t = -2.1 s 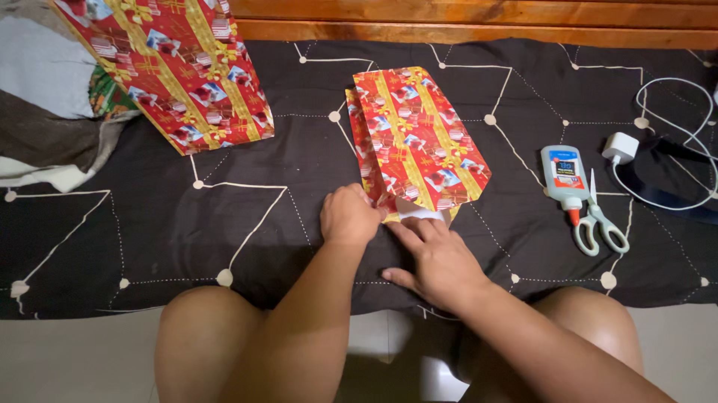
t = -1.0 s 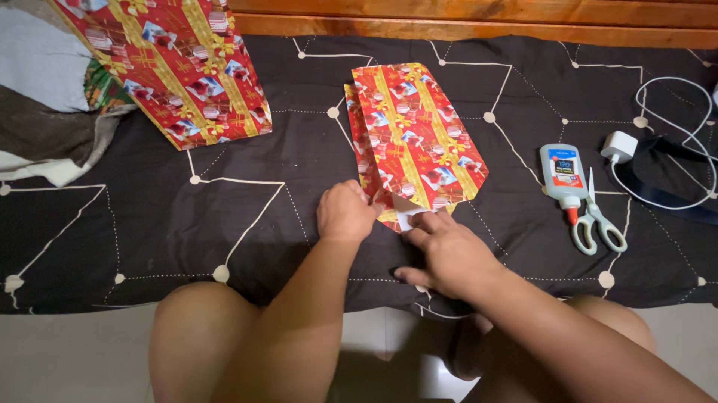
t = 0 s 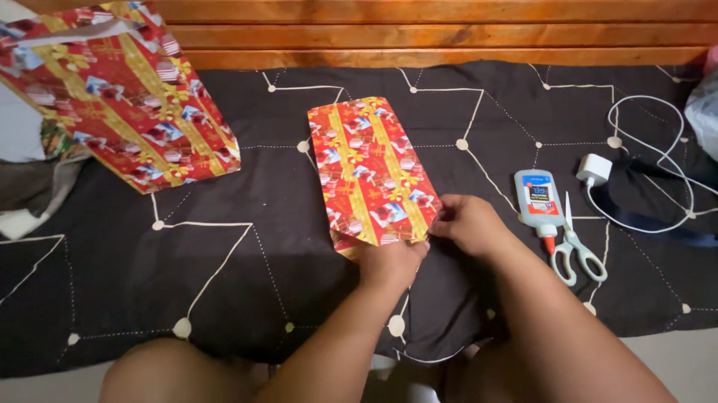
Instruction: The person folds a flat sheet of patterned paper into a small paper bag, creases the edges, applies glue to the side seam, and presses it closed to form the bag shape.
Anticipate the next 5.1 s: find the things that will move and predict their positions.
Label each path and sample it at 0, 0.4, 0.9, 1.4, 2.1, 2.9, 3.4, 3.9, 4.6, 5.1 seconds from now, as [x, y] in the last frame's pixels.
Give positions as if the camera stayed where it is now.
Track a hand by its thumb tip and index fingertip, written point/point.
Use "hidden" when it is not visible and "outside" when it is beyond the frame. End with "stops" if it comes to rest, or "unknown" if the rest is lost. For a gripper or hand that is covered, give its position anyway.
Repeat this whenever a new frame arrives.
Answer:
left hand: [425, 242]/[408, 225] [422, 226]/[404, 212] [418, 224]/[405, 209] [409, 264]/[408, 256] [409, 282]/[406, 243] [412, 278]/[415, 242] [414, 275]/[414, 239] [417, 277]/[420, 239] [409, 283]/[411, 265] [375, 287]/[368, 259]
right hand: [433, 229]/[431, 216] [432, 227]/[431, 225] [429, 224]/[433, 223] [424, 237]/[430, 215] [419, 233]/[432, 225] [418, 232]/[429, 225] [418, 232]/[427, 223] [421, 229]/[426, 222] [426, 227]/[426, 215] [437, 226]/[433, 222]

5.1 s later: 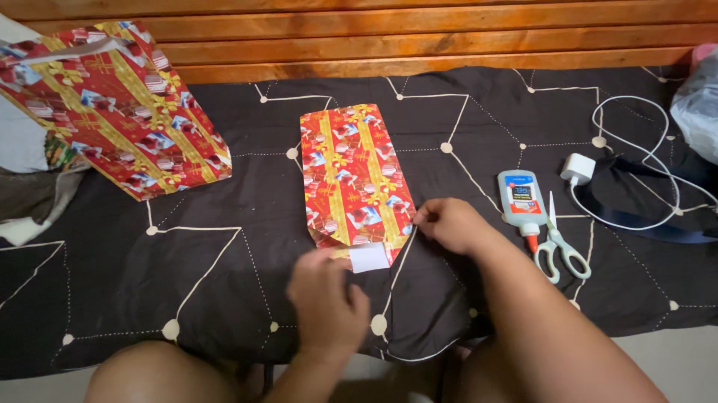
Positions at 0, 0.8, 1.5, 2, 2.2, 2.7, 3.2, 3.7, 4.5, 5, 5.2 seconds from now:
red and gold patterned paper bag: [353, 182] [362, 180] [347, 169] [343, 195] [335, 183] [346, 185] [349, 183] [348, 186] [355, 188] [361, 200] [361, 200]
left hand: [354, 285]/[346, 258] [328, 233]/[320, 226] [277, 136]/[253, 101] [257, 129]/[240, 113] [284, 227]/[244, 156] [292, 189]/[271, 178] [291, 182]/[282, 182] [293, 180]/[285, 191] [278, 129]/[262, 87] [291, 140]/[296, 122] [306, 145]/[309, 132]
right hand: [421, 227]/[419, 224] [410, 228]/[414, 211] [433, 150]/[427, 148] [423, 154]/[419, 156] [463, 158]/[443, 141] [437, 195]/[430, 177] [444, 185]/[437, 192] [431, 174]/[430, 203] [416, 170]/[428, 109] [430, 132]/[425, 120] [426, 132]/[423, 123]

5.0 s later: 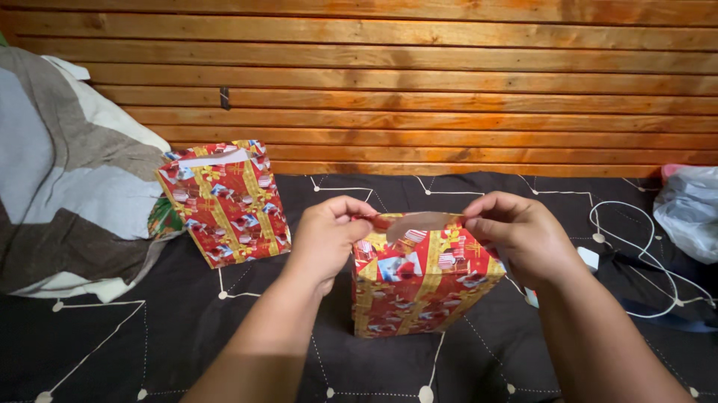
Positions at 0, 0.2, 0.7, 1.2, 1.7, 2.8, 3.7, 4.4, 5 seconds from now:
left hand: [371, 225]/[376, 213] [383, 229]/[383, 220] [381, 216]/[377, 214] [376, 214]/[383, 209] [373, 207]/[378, 211] [387, 207]/[389, 213] [388, 233]/[394, 213] [384, 228]/[391, 214] [389, 223]/[390, 216]
right hand: [472, 224]/[468, 215] [469, 224]/[466, 217] [461, 214]/[459, 211] [462, 211]/[457, 211] [461, 216]/[459, 215] [397, 223]/[404, 209] [400, 223]/[406, 212] [421, 205]/[413, 167] [404, 218]/[380, 177]

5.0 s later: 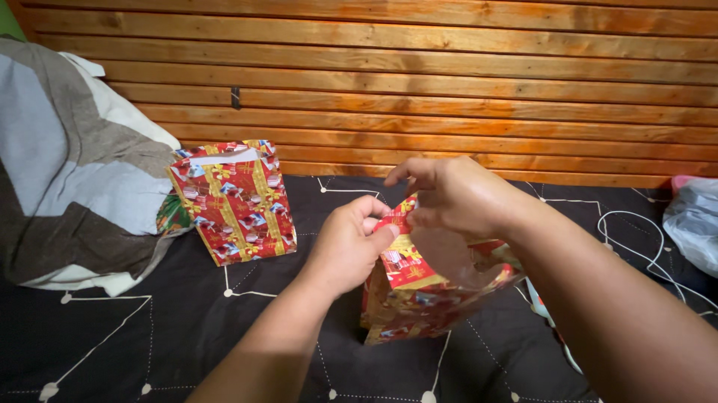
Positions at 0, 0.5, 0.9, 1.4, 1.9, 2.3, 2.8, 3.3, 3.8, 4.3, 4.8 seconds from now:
red and gold patterned paper bag: [429, 275] [425, 281] [429, 279] [431, 266] [425, 270] [419, 267] stops
left hand: [398, 227]/[400, 220] [390, 229]/[386, 230] [395, 232]/[388, 232] [384, 224]/[382, 224] [384, 226]/[383, 221] [371, 216]/[381, 211] [375, 216]/[382, 218] [366, 217]/[380, 222] [402, 246]/[383, 235] [397, 234]/[387, 235] [386, 234]/[385, 244]
right hand: [413, 222]/[390, 181] [400, 230]/[395, 218] [414, 209]/[411, 204] [478, 230]/[461, 204] [471, 215]/[463, 212] [474, 211]/[470, 205] [467, 216]/[459, 214] [477, 225]/[458, 227] [480, 254]/[461, 232] [460, 254]/[457, 250] [472, 242]/[466, 254]

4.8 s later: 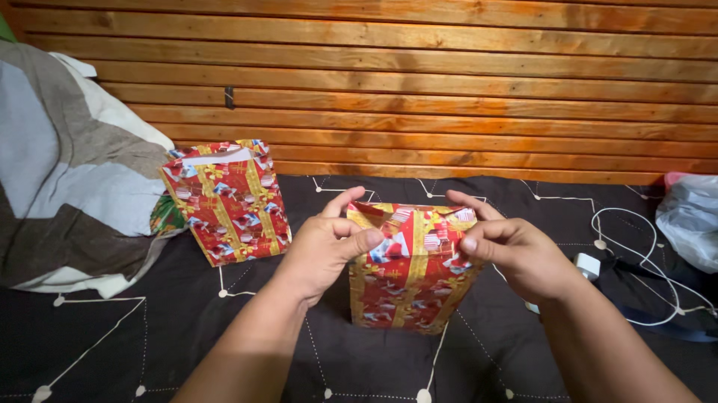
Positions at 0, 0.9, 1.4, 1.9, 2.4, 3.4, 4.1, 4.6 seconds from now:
red and gold patterned paper bag: [411, 268] [415, 273] [407, 253] [385, 242] [385, 265] [388, 263] [386, 260] [395, 266]
left hand: [380, 234]/[379, 244] [391, 239]/[391, 232] [365, 212]/[362, 185] [352, 265]/[351, 229] [348, 299]/[348, 273] [355, 296]/[354, 289] [359, 332]/[357, 330] [358, 337]/[359, 337]
right hand: [466, 241]/[461, 253] [451, 259]/[447, 230] [445, 236]/[447, 213] [424, 287]/[421, 262] [422, 323]/[423, 294] [426, 304]/[425, 298] [430, 334]/[436, 326] [433, 317]/[434, 314]

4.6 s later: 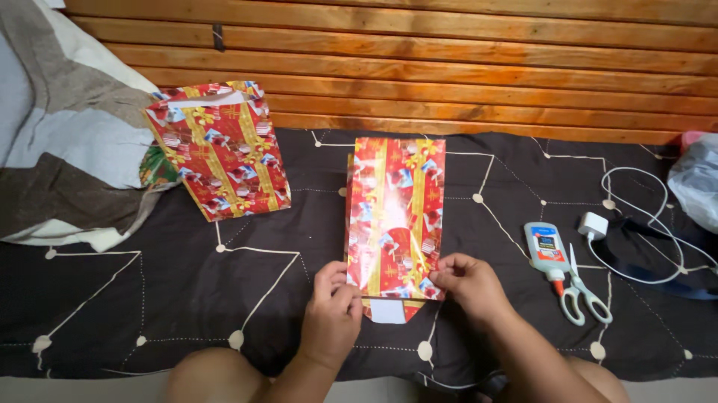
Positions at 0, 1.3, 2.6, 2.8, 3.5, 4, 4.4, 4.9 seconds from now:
red and gold patterned paper bag: [395, 224] [402, 243] [406, 240] [397, 241] [417, 240] [406, 236] [413, 225] [417, 225]
left hand: [357, 293]/[358, 294] [358, 291]/[357, 253] [359, 294]/[357, 257] [360, 285]/[354, 247] [394, 219]/[389, 208] [369, 255]/[365, 242] [361, 236]/[357, 223] [377, 244]/[375, 229]
right hand: [432, 275]/[433, 272] [430, 298]/[420, 277] [419, 284]/[415, 270] [421, 284]/[420, 267] [475, 218]/[483, 206] [445, 249]/[443, 230] [445, 236]/[443, 229] [435, 250]/[433, 237]

